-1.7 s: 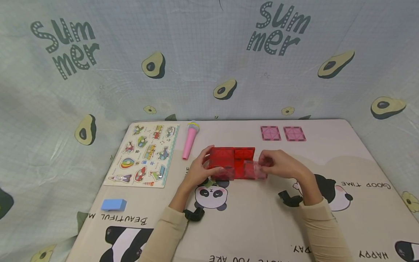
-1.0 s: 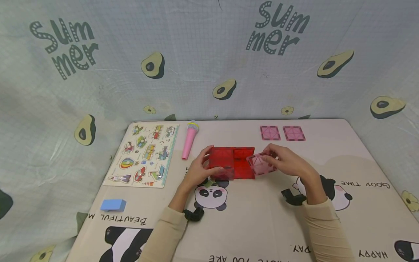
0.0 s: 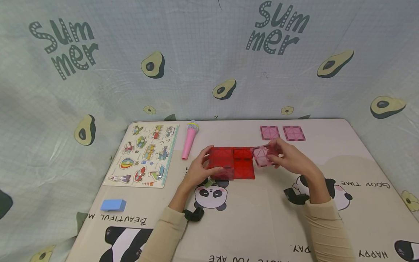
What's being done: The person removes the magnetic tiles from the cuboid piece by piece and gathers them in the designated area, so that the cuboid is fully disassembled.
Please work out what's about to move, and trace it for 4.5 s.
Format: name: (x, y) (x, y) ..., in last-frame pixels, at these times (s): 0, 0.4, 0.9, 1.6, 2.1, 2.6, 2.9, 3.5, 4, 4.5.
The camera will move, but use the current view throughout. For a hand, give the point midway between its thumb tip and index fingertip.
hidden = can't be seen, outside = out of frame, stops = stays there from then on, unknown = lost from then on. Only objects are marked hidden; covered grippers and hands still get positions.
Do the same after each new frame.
pink square magnetic tile: (263, 156) (265, 154) (267, 151) (278, 137) (289, 132) (302, 128) (309, 124) (319, 122) (319, 129) (317, 133)
right hand: (265, 154) (268, 155) (271, 152) (282, 139) (291, 133) (304, 130) (312, 127) (322, 124) (323, 128) (324, 131)

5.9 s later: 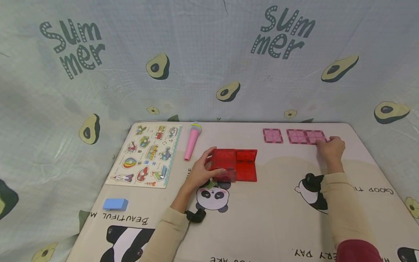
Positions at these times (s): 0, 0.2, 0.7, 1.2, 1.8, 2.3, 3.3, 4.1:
right hand: (323, 139) (324, 137) (321, 132) (310, 130) (295, 131) (282, 134) (251, 147) (248, 153)

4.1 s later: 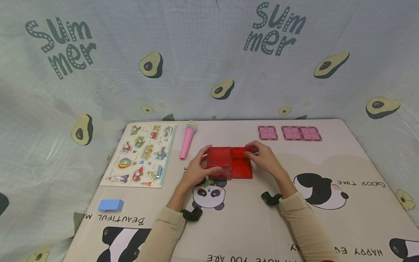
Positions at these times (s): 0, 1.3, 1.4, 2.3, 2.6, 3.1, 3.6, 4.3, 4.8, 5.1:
red square magnetic tile: (242, 153) (242, 151) (243, 151) (251, 145) (255, 145) (264, 145) (268, 149) (272, 151) stops
right hand: (243, 151) (245, 152) (246, 152) (253, 146) (258, 145) (267, 143) (273, 143) (276, 149) stops

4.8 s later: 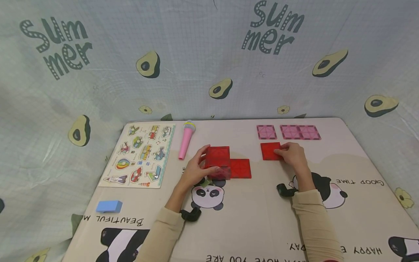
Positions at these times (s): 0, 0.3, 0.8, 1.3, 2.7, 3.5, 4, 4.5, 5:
right hand: (275, 150) (276, 150) (276, 150) (276, 146) (251, 150) (240, 161) (239, 167) stops

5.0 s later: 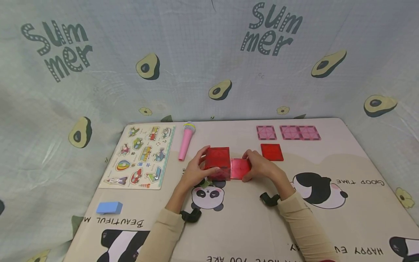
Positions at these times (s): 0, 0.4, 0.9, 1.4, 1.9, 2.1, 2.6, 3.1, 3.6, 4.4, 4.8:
red square magnetic tile: (241, 169) (242, 167) (241, 166) (244, 160) (256, 148) (263, 143) (282, 138) (294, 140) (300, 143) (299, 150) (298, 152)
right hand: (240, 169) (241, 166) (241, 162) (245, 155) (260, 146) (268, 141) (286, 134) (298, 135) (304, 139) (305, 146) (303, 149)

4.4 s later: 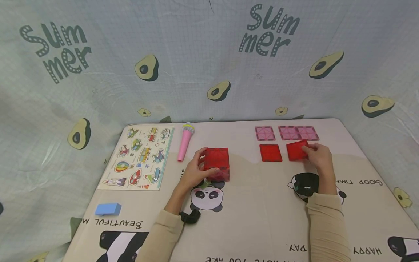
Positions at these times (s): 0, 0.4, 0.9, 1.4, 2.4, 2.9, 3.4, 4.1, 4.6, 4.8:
right hand: (304, 146) (302, 150) (300, 151) (300, 152) (301, 141) (292, 136) (275, 136) (249, 141) (234, 148) (229, 151)

